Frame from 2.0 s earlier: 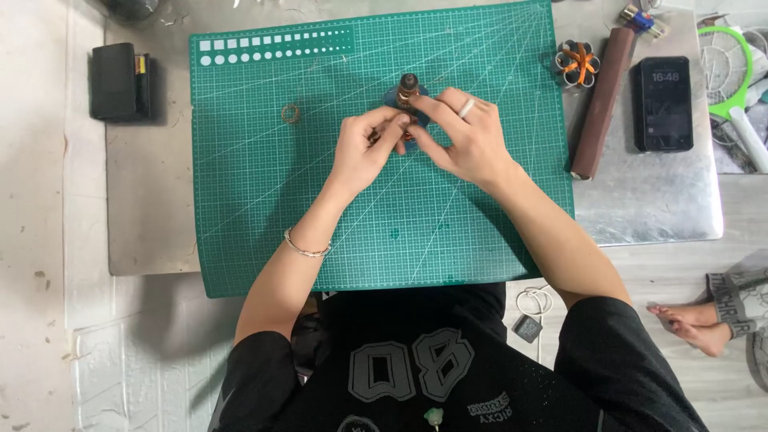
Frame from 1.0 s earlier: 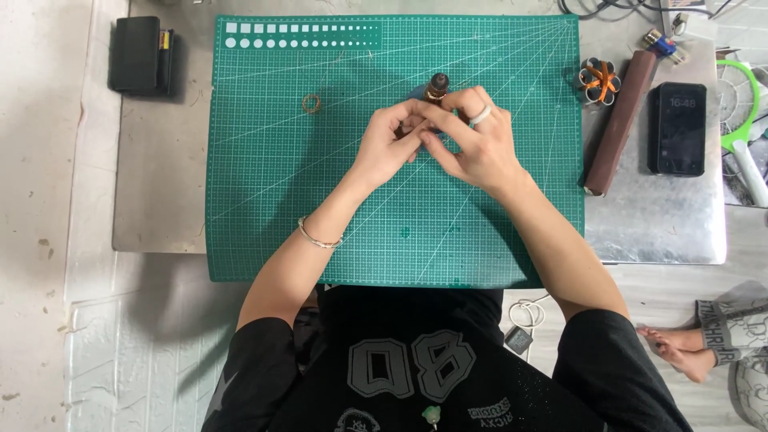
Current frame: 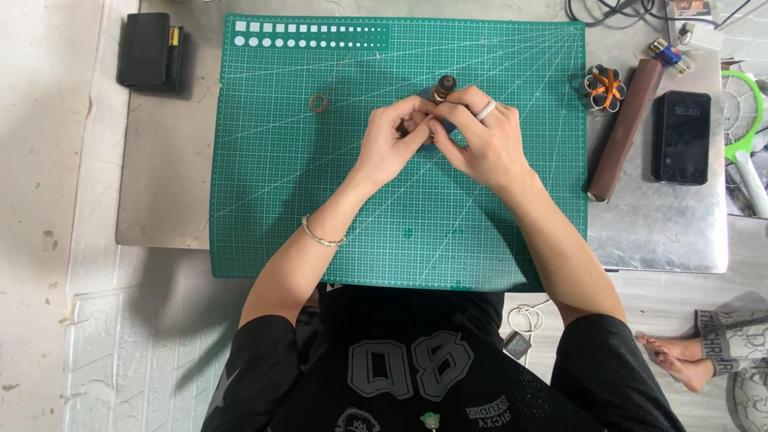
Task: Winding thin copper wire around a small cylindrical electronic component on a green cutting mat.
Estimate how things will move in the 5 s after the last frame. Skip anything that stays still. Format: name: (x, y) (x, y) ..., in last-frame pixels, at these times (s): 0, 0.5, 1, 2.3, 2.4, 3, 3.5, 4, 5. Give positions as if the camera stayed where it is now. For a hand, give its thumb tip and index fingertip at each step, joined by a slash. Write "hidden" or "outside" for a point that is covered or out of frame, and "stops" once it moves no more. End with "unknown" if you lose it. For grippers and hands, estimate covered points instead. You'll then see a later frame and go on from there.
thin copper wire: (431, 116) (442, 111) (444, 114) (450, 115) (455, 110) (437, 112) stops
left hand: (435, 120)/(445, 115) (432, 116)/(438, 116) (426, 118)/(429, 119) (425, 115)/(426, 121) (428, 116)/(427, 121) (424, 111)/(423, 113) (439, 116)/(435, 101) (430, 107)/(434, 113) (429, 108)/(430, 109)
right hand: (436, 115)/(432, 114) (452, 111)/(451, 117) (463, 111)/(462, 117) (484, 111)/(479, 113) (488, 103)/(486, 111) (450, 112)/(451, 118) (451, 113)/(453, 121) (455, 110)/(453, 120) (454, 112)/(449, 113)

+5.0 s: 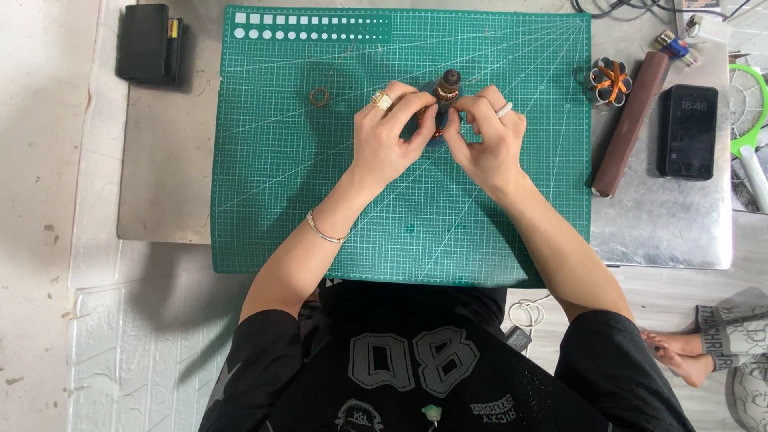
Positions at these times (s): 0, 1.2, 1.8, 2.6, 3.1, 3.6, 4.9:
left hand: (432, 103)/(433, 105) (431, 103)/(432, 105) (415, 97)/(425, 95) (433, 115)/(450, 102) (433, 105)/(434, 112) (428, 108)/(430, 109) (435, 99)/(437, 99)
right hand: (457, 107)/(452, 108) (459, 108)/(457, 108) (454, 115)/(456, 123) (436, 108)/(427, 101) (454, 110)/(459, 113) (460, 117)/(464, 119) (459, 105)/(457, 113)

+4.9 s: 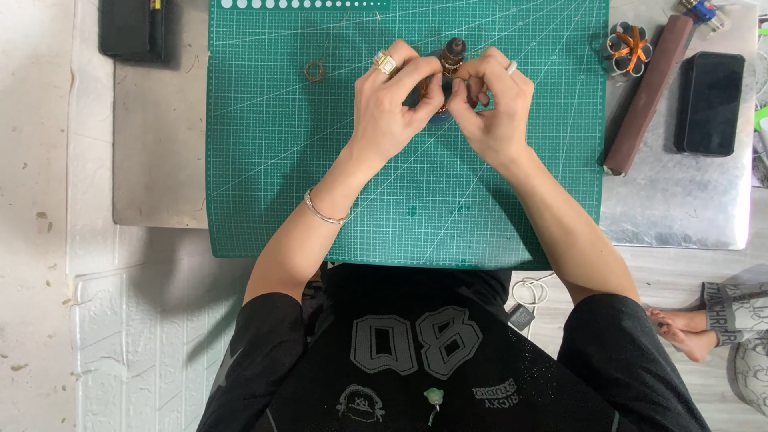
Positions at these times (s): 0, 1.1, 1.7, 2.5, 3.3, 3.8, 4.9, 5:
left hand: (436, 72)/(438, 72) (434, 73)/(436, 74) (428, 73)/(431, 77) (442, 74)/(440, 72) (434, 72)/(431, 77) (443, 86)/(436, 63) (427, 79)/(423, 84) (429, 82)/(425, 87)
right hand: (462, 77)/(460, 87) (451, 72)/(454, 71) (475, 77)/(480, 77) (457, 77)/(460, 75) (463, 78)/(466, 81) (472, 78)/(475, 79) (504, 66)/(503, 68) (498, 64)/(494, 73)

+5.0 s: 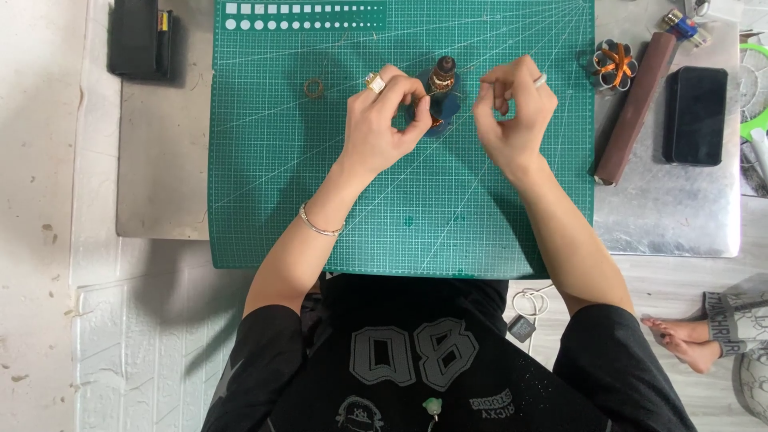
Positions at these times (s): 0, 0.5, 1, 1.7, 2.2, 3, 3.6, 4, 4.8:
left hand: (424, 95)/(420, 100) (432, 92)/(430, 92) (438, 99)/(440, 89) (431, 93)/(431, 92) (427, 95)/(423, 93) (425, 93)/(418, 102) (426, 97)/(422, 103) (430, 91)/(426, 96) (437, 90)/(434, 87)
right hand: (490, 78)/(486, 87) (449, 93)/(449, 92) (448, 90)/(450, 91) (454, 87)/(452, 91) (465, 88)/(463, 93) (460, 96)/(462, 101) (454, 102)/(454, 111) (439, 100)/(452, 115) (447, 97)/(448, 94)

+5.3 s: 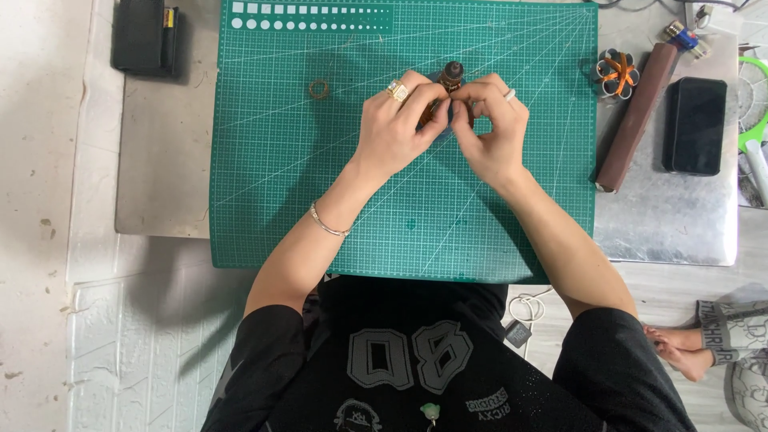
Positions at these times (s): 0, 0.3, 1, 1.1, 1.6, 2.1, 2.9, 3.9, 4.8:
right hand: (456, 98)/(455, 101) (458, 99)/(456, 102) (455, 99)/(457, 106) (456, 100)/(456, 104) (454, 101)/(457, 109) (446, 106)/(449, 116) (444, 101)/(442, 89) (463, 102)/(465, 108) (464, 104)/(465, 110)

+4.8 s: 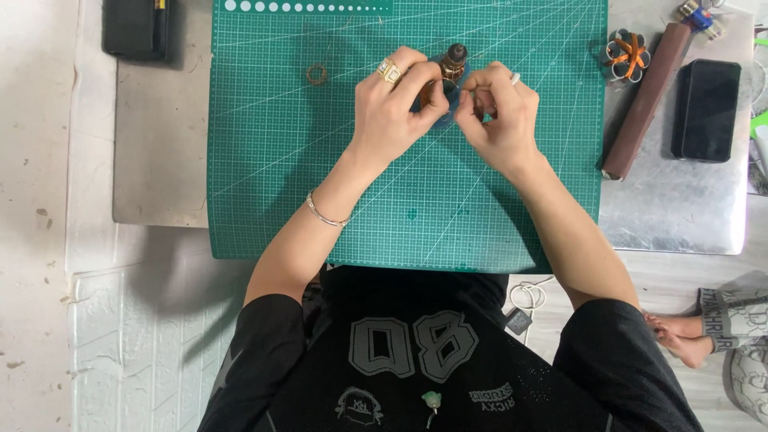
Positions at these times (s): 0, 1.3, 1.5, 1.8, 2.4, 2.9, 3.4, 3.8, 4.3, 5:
right hand: (466, 89)/(468, 95) (473, 85)/(474, 93) (492, 83)/(491, 85) (477, 84)/(480, 70) (457, 82)/(461, 88) (457, 83)/(463, 92) (455, 81)/(458, 86) (468, 79)/(468, 89) (459, 82)/(463, 84) (494, 77)/(493, 87)

